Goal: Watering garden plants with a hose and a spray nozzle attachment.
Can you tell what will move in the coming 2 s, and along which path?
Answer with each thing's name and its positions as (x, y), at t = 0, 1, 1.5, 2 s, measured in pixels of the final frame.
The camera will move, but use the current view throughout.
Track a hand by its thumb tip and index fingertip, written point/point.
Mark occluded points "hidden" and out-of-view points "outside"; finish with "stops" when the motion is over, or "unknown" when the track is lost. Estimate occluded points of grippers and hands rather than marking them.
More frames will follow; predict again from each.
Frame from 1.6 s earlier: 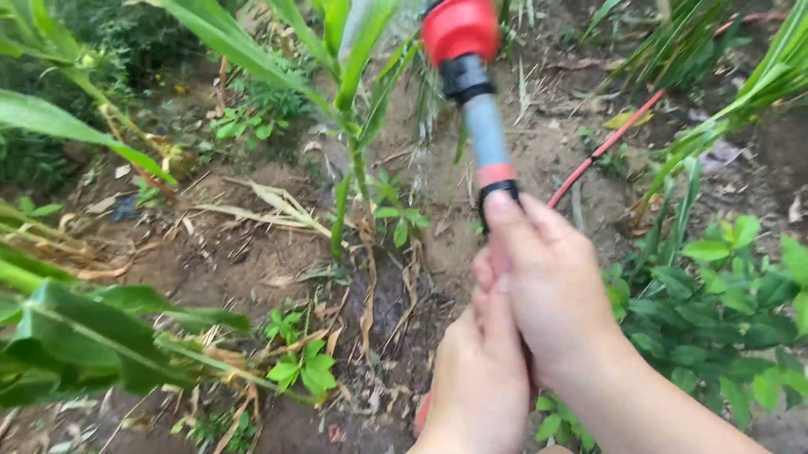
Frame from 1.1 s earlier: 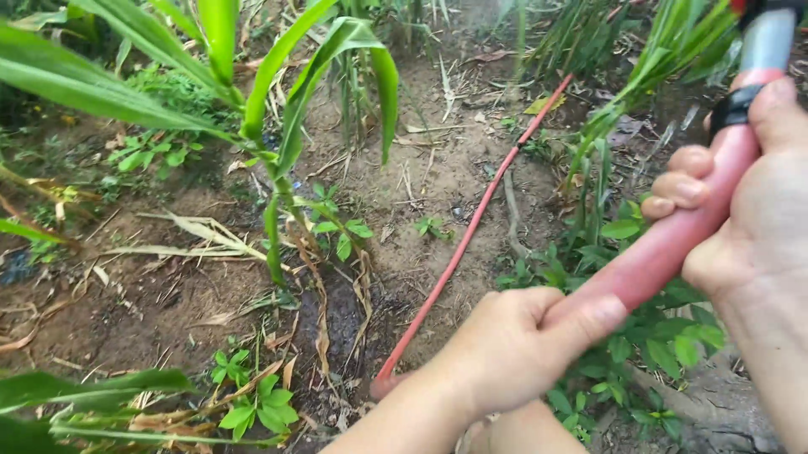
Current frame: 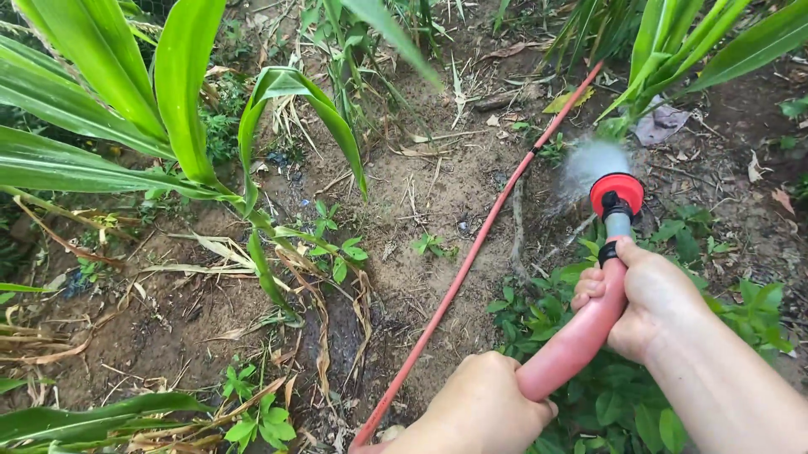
red garden hose with spray nozzle: (588, 328) (593, 310) (602, 284) (612, 266)
left hand: (539, 413)/(525, 409) (546, 395)/(527, 386) (554, 363)/(536, 351) (557, 338)/(543, 332)
right hand: (623, 237)/(608, 253) (621, 236)/(606, 252) (630, 213)/(614, 231) (642, 198)/(629, 212)

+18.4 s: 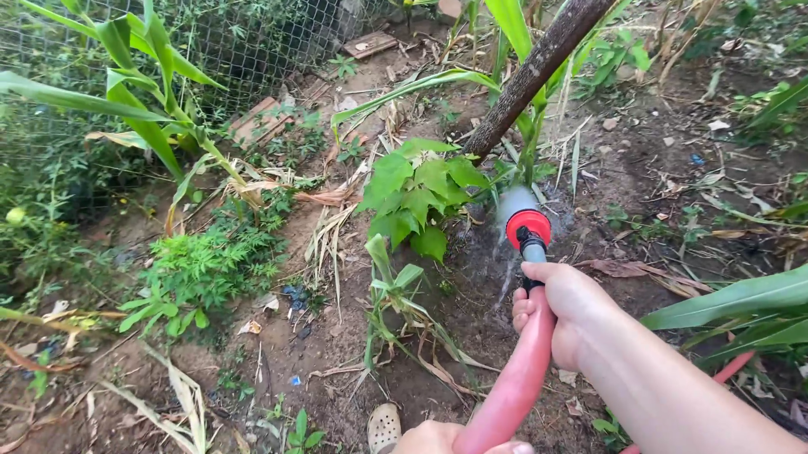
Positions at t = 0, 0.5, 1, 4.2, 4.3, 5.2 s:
red garden hose with spray nozzle: (530, 357) (527, 367) (467, 325) (296, 37) (326, 40) outside
right hand: (532, 269)/(530, 279) (522, 276)/(519, 283) (445, 210)/(442, 215) unknown

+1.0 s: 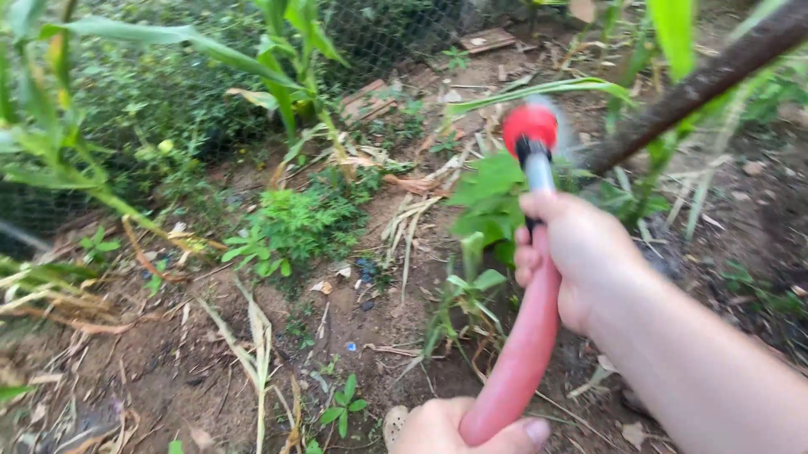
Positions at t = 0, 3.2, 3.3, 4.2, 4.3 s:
red garden hose with spray nozzle: (534, 322) (422, 9) (448, 15) outside outside
left hand: (533, 435)/outside (351, 175)/(353, 187) (355, 190)/(359, 198) (283, 88)/(290, 96) (282, 67)/(285, 75)

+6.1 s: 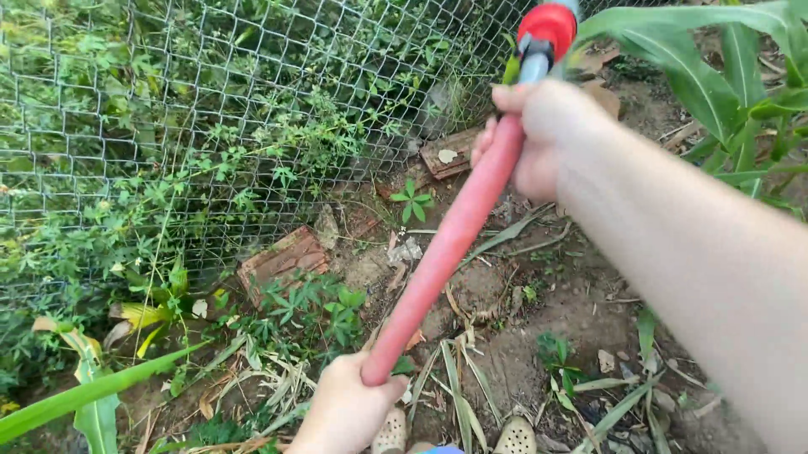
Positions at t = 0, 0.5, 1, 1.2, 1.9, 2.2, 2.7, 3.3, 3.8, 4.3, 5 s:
red garden hose with spray nozzle: (476, 199) (558, 211) (618, 230) (629, 226) (587, 226) (581, 232) (586, 236) (590, 242) (588, 247) stops
left hand: (395, 388)/(395, 390) (472, 406)/(470, 407) unknown
right hand: (505, 94)/(506, 96) (593, 91)/(577, 99) (617, 128)/(612, 133) (618, 131)/(612, 138) (572, 123)/(575, 124) (563, 137)/(568, 137) (574, 142)/(582, 141) (579, 151)/(587, 151) (574, 159)/(582, 161) (572, 160)/(580, 163) (570, 163)/(575, 168)

